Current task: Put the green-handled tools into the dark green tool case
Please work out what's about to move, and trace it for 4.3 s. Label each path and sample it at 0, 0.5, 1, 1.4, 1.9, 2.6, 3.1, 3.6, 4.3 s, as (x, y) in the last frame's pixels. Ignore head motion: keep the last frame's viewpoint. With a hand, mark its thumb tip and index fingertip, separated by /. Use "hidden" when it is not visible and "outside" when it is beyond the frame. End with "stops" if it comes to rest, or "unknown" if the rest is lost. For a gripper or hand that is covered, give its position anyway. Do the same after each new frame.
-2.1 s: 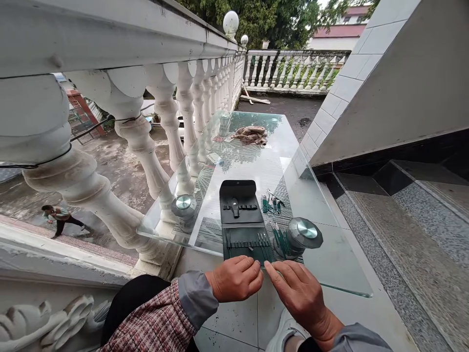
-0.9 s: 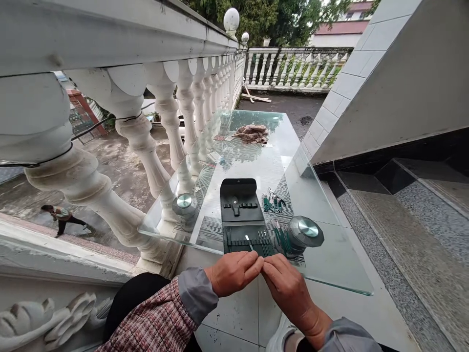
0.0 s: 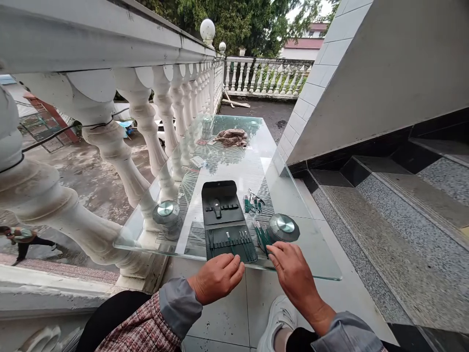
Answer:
slim green-handled manicure tool: (264, 242) (264, 252) (250, 257) (241, 256) (238, 256) (233, 251) (233, 247) stops
right hand: (273, 254)/(268, 246) (271, 272)/(265, 262) (268, 275)/(259, 265) (256, 270)/(244, 263) (254, 277)/(238, 268) (245, 264)/(240, 262) (244, 267)/(236, 259) (242, 267)/(234, 253) (270, 254)/(266, 243)

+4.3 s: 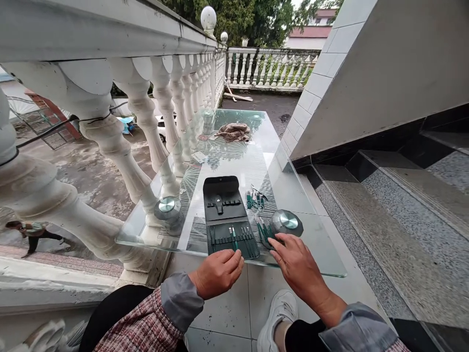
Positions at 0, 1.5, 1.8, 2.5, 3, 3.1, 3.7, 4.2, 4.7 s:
slim green-handled manicure tool: (264, 238) (253, 254) (244, 255) (243, 253) (240, 246) (239, 245) (238, 241) (239, 237) (239, 237)
right hand: (273, 251)/(269, 240) (266, 274)/(253, 265) (261, 279)/(249, 271) (255, 269)/(247, 267) (246, 258)/(245, 256) (247, 260)/(244, 255) (257, 260)/(246, 249) (288, 227)/(283, 225) (268, 227)/(269, 232)

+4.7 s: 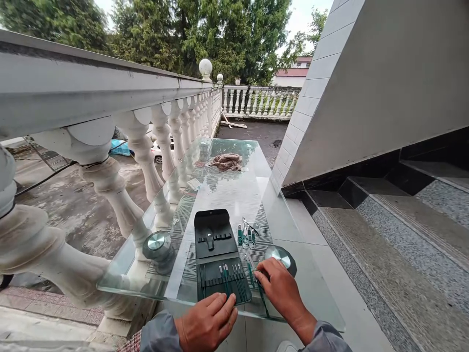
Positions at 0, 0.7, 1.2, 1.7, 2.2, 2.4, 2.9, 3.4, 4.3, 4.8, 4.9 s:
green-handled metal nail file: (251, 276) (251, 276) (252, 272) (252, 268) (239, 290) (236, 313) (236, 327) (235, 312) (210, 309) (211, 306) (209, 304)
left hand: (229, 326)/(238, 315) (236, 345)/(242, 329) (237, 347)/(242, 332) (236, 348)/(241, 332) (235, 348)/(239, 336) (229, 331)/(232, 323) (221, 322)/(221, 316) outside/(235, 344) outside outside outside
right hand: (258, 270)/(259, 275) (258, 265)/(258, 272) (259, 266)/(258, 275) (257, 266)/(253, 266) (236, 284)/(239, 282) (232, 307)/(238, 302) (235, 312)/(243, 326) (236, 317)/(247, 338) (210, 316)/(218, 337) (220, 317)/(224, 333) (218, 313)/(221, 328)

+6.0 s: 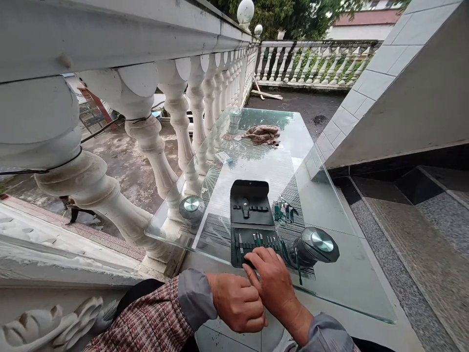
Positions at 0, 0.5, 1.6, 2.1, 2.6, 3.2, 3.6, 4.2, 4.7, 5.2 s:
long green-handled tool with silver blade: (298, 268) (298, 268) (298, 268) (303, 281) (299, 271) (275, 263) (272, 259) (271, 257) (265, 252) (264, 253)
left hand: (268, 325)/(253, 312) (269, 328)/(254, 316) (273, 319)/(260, 308) (272, 305)/(268, 291) (267, 296)/(266, 285) stops
right hand: (248, 262)/(246, 262) (246, 259)/(247, 262) (302, 263)/(306, 267) (297, 297)/(296, 271) (304, 287)/(297, 271) (278, 283)/(271, 270) (274, 280)/(269, 267) (276, 281)/(273, 269) (276, 273)/(268, 256) (289, 274)/(282, 259)

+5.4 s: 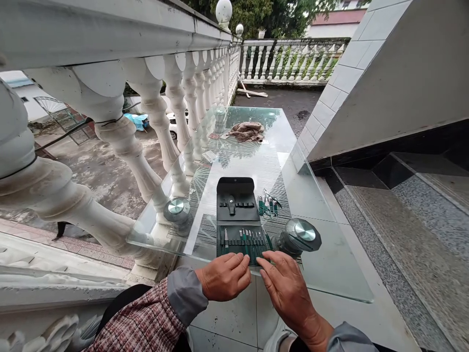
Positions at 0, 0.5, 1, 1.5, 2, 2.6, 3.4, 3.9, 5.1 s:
long green-handled tool with silver blade: (247, 249) (247, 248) (246, 246) (300, 239) hidden hidden (274, 274) (274, 279) (254, 260)
left hand: (250, 282)/(250, 272) (249, 281)/(248, 275) (247, 276)/(248, 272) (248, 271)/(250, 268) (247, 287)/(249, 279) (248, 284)/(250, 276) (249, 285)/(250, 277) (251, 285)/(251, 277) (242, 277)/(247, 266)
right hand: (265, 273)/(257, 260) (257, 271)/(248, 256) (257, 272)/(245, 256) (300, 241)/(299, 239) (299, 242)/(300, 248) (294, 247)/(290, 248) (287, 283)/(279, 276) (290, 284)/(278, 281) (263, 268)/(253, 261)

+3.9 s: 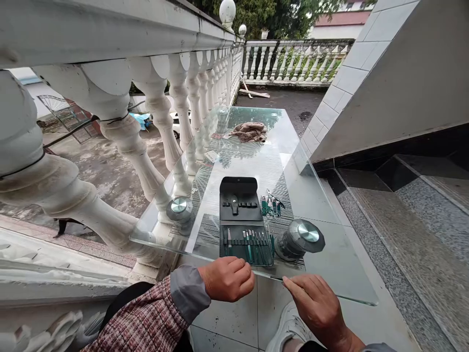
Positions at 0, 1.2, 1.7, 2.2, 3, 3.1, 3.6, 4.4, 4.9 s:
long green-handled tool with silver blade: (277, 279) (258, 259) (249, 256) (246, 255) (250, 249) (249, 248) (253, 246) stops
short green manicure tool: (273, 243) (273, 243) (273, 243) (273, 243) (273, 243) (273, 243) (273, 243) (273, 243) (267, 262)
left hand: (254, 284)/(254, 276) (246, 276)/(251, 265) (247, 280)/(245, 271) (246, 278)/(245, 272) (245, 276)/(241, 274) (246, 280)/(243, 275) (250, 281)/(247, 272) stops
right hand: (294, 285)/(282, 281) (267, 268)/(257, 260) (259, 269)/(251, 262) (253, 269)/(243, 263) (250, 259)/(246, 241) (251, 259)/(249, 240) (289, 246)/(283, 243) (280, 281)/(280, 257) (280, 282)/(274, 271)

